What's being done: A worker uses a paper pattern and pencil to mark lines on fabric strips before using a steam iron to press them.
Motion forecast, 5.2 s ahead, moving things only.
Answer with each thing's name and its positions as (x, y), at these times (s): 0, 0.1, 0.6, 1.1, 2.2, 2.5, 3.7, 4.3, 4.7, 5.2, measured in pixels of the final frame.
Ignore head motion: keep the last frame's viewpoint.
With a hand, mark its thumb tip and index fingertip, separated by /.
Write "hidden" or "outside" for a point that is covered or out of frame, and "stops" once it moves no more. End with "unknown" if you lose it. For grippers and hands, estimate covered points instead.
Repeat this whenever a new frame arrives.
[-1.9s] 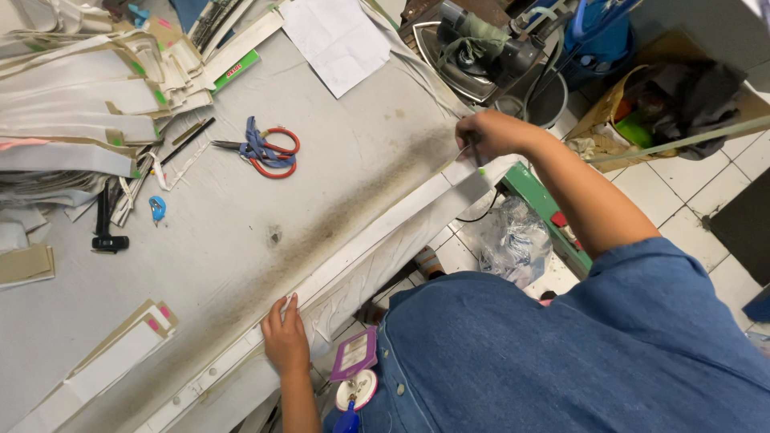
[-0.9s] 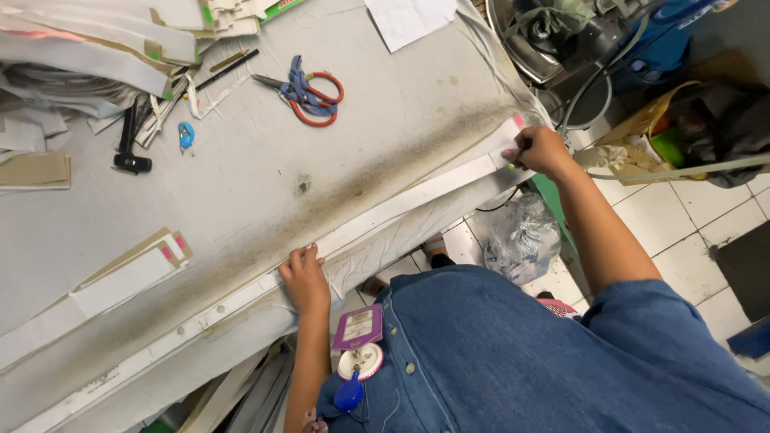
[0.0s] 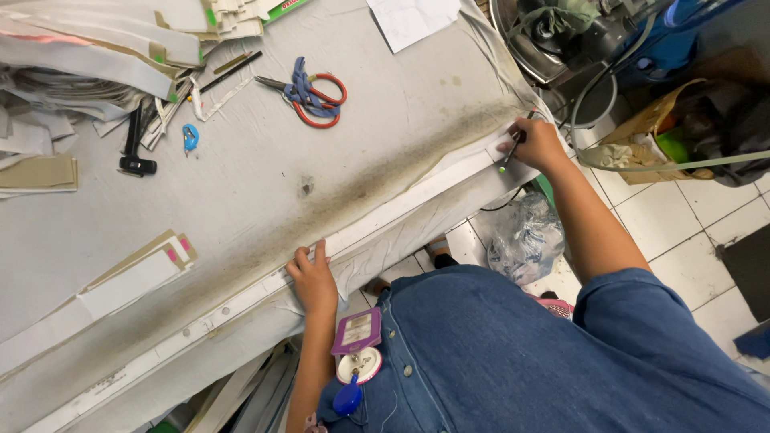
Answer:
black pencil with green end: (516, 143) (515, 144) (525, 124) (520, 148) (493, 164) (497, 168) (311, 272) (231, 336) (313, 280) (372, 244)
long white paper pattern strip: (259, 292) (259, 291) (257, 294) (256, 295) (254, 288) (233, 314) (254, 296) stops
long white fabric strip with pink tags: (262, 300) (262, 298) (261, 299) (261, 301) (257, 295) (235, 322) (254, 305) stops
left hand: (329, 268)/(322, 254) (333, 266)/(328, 252) (343, 261)/(341, 242) (341, 261)/(340, 244) (410, 218)/(417, 205) (286, 297)/(287, 284) (235, 332)/(232, 319) (203, 345)/(212, 331) (280, 300)/(281, 289) (337, 263)/(345, 249)
right hand: (502, 156)/(509, 142) (502, 156)/(510, 143) (514, 133)/(520, 124) (507, 152)/(519, 146) (491, 169)/(486, 164) (488, 179)/(480, 171) (295, 284)/(284, 278) (214, 353)/(213, 351) (293, 299)/(294, 294) (355, 260)/(354, 258)

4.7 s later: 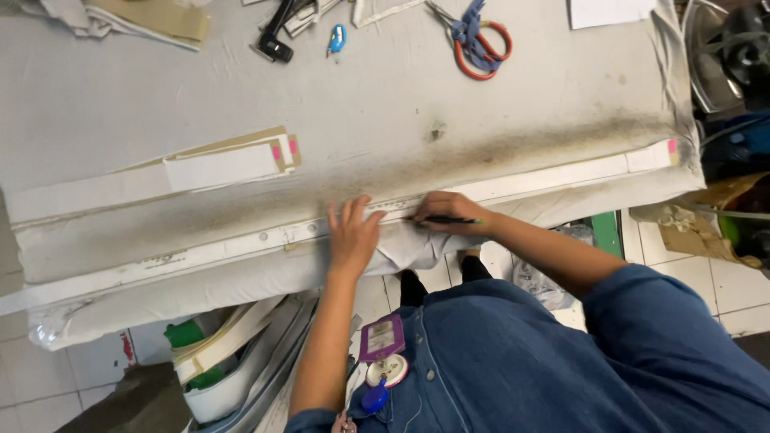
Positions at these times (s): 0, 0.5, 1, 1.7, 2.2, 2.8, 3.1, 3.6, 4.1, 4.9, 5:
black pencil with green end: (443, 220) (506, 207) (650, 176) (708, 171) (735, 185) (671, 139) (671, 135) (711, 194) (709, 172) (720, 187) (706, 178)
left hand: (372, 233)/(379, 222) (442, 217)/(456, 206) (571, 188)/(595, 175) (617, 180)/(643, 167) (613, 180)/(649, 163) (606, 179)/(634, 169) (605, 182)/(632, 170) (623, 175)/(646, 168) (623, 174)/(643, 168) (620, 183)/(653, 171) (620, 184)/(652, 171)
right hand: (418, 232)/(413, 228) (487, 216)/(483, 215) (630, 186)/(631, 182) (675, 179)/(677, 175) (709, 170)/(701, 165) (677, 157)/(680, 147) (671, 169)/(686, 153) (674, 183)/(674, 185) (671, 176)/(676, 175) (685, 176)/(691, 172) (668, 170)/(674, 167)

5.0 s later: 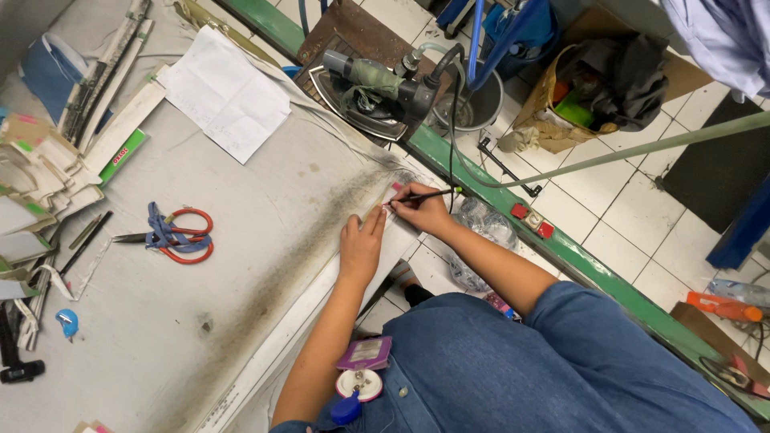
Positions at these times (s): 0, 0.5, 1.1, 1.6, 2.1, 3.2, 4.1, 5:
black pencil with green end: (425, 196) (423, 205) (412, 217) (320, 312) (281, 344) outside (139, 410) (276, 340)
left hand: (375, 243)/(385, 220) (370, 241)/(380, 224) (366, 249)/(369, 237) (278, 366)/(280, 357) (260, 388)/(264, 376) outside outside outside
right hand: (393, 212)/(396, 206) (395, 214)/(397, 209) (381, 233)/(385, 227) (302, 339)/(299, 333) (273, 377)/(273, 368) outside (159, 419)/(150, 418) (289, 343)/(284, 340)

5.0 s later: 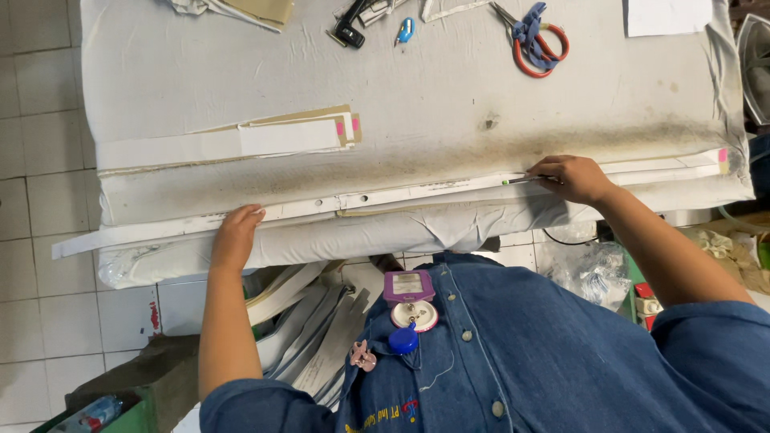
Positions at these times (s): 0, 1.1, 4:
black pencil with green end: (529, 179) (404, 215) outside
long white paper pattern strip: (375, 197) (365, 202) (561, 161)
long white fabric strip with pink tags: (367, 210) (367, 210) (557, 170)
steam iron: (758, 66) (758, 66) (743, 193)
left hand: (259, 227)/(267, 221) (337, 220)/(350, 215) (364, 209)/(361, 193)
right hand: (540, 190)/(535, 185) (389, 223)/(388, 221) (747, 180)/(755, 178)

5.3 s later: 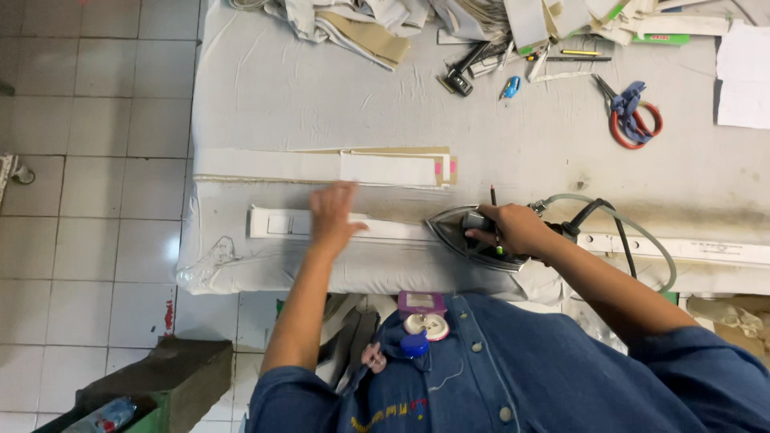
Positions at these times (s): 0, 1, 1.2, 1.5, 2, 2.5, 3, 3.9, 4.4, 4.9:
black pencil with green end: (496, 220) (354, 207) (342, 206) (295, 203) (250, 198) (453, 208) (315, 201) (420, 202) outside (722, 201)
steam iron: (481, 235) (356, 223) (341, 224) (302, 220) (266, 217) (434, 226) (319, 219) (417, 237) outside outside
left hand: (356, 235)/(348, 209) (288, 226)/(293, 225) (270, 224)/(271, 226) (245, 230)/(251, 228) (212, 249)/(200, 235) (295, 235)/(296, 214) (253, 221)/(257, 224) (271, 227)/(251, 199) unknown
right hand: (473, 244)/(479, 222) (343, 233)/(351, 211) (330, 233)/(339, 211) (281, 226)/(295, 208) (233, 218)/(259, 204) (426, 230)/(441, 217) (300, 229)/(314, 206) (401, 216)/(411, 216) outside outside

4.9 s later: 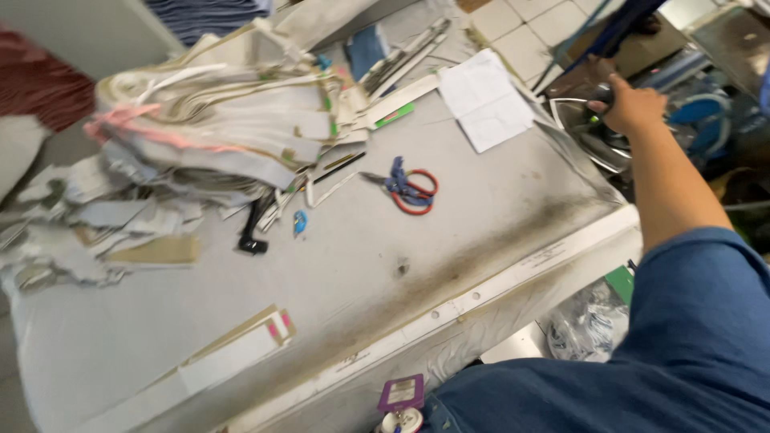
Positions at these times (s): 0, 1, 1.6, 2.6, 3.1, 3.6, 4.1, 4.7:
black pencil with green end: (494, 250) (314, 396) outside (323, 421) outside outside outside (156, 429)
right hand: (588, 108)/(603, 85) (320, 423)/(307, 413) outside outside outside outside outside outside

